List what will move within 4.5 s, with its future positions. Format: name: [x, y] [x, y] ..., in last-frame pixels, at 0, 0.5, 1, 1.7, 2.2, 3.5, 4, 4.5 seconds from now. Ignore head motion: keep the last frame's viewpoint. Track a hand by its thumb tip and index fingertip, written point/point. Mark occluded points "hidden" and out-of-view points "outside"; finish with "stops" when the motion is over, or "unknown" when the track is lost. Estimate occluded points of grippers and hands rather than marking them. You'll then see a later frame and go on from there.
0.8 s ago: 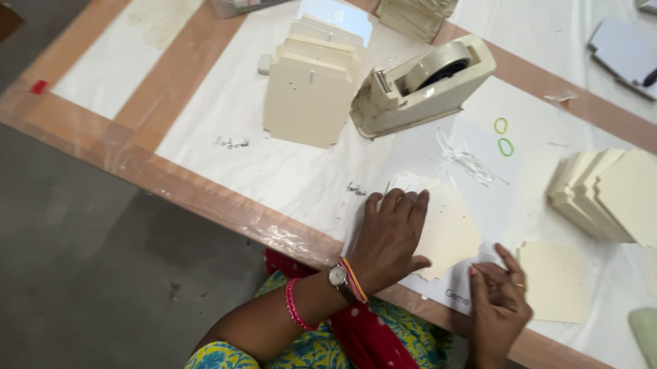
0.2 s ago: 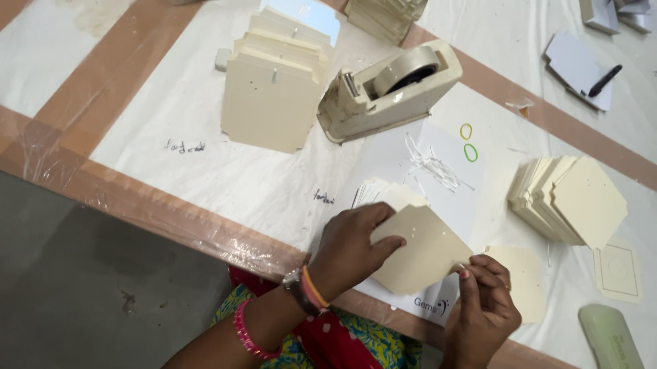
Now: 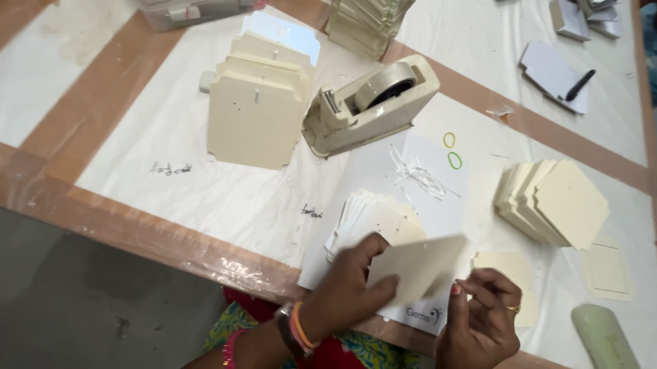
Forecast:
cream card with notched corners: [415, 268] [453, 296] [442, 297] [460, 304] [465, 308] [428, 340] [424, 338] [447, 316]
short white elastic cord: [457, 282] [499, 311] [452, 319] [485, 323] [489, 323] [448, 327] [451, 336] [472, 320]
left hand: [397, 280]/[392, 266] [421, 299]/[438, 260] [430, 304]/[443, 283] [435, 320]/[467, 289] [436, 326]/[477, 292] [439, 321]/[433, 317] [442, 312]/[445, 280] [429, 309]/[424, 292]
right hand: [457, 285]/[458, 282] [500, 313]/[496, 321] [456, 321]/[455, 318] [475, 300]/[483, 306] [476, 302]/[485, 307] [443, 320]/[460, 322] [457, 332]/[469, 335] [490, 333]/[482, 313]

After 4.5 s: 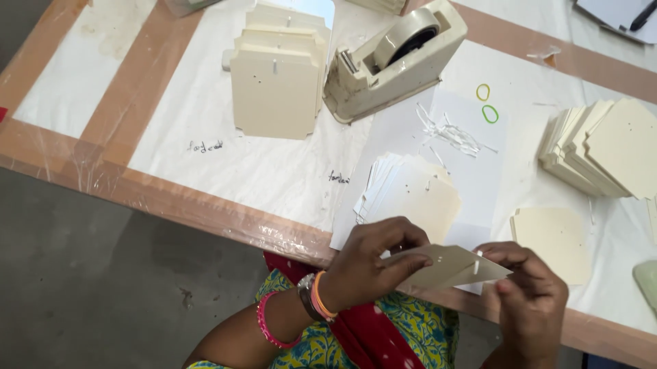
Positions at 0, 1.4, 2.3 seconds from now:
cream card with notched corners: [448, 266] [569, 243] [566, 235]
left hand: [428, 262]/[422, 247] [403, 188]/[389, 161] [390, 186]/[382, 170]
right hand: [498, 277]/[490, 259] [532, 270]/[623, 245] [487, 168]/[490, 157]

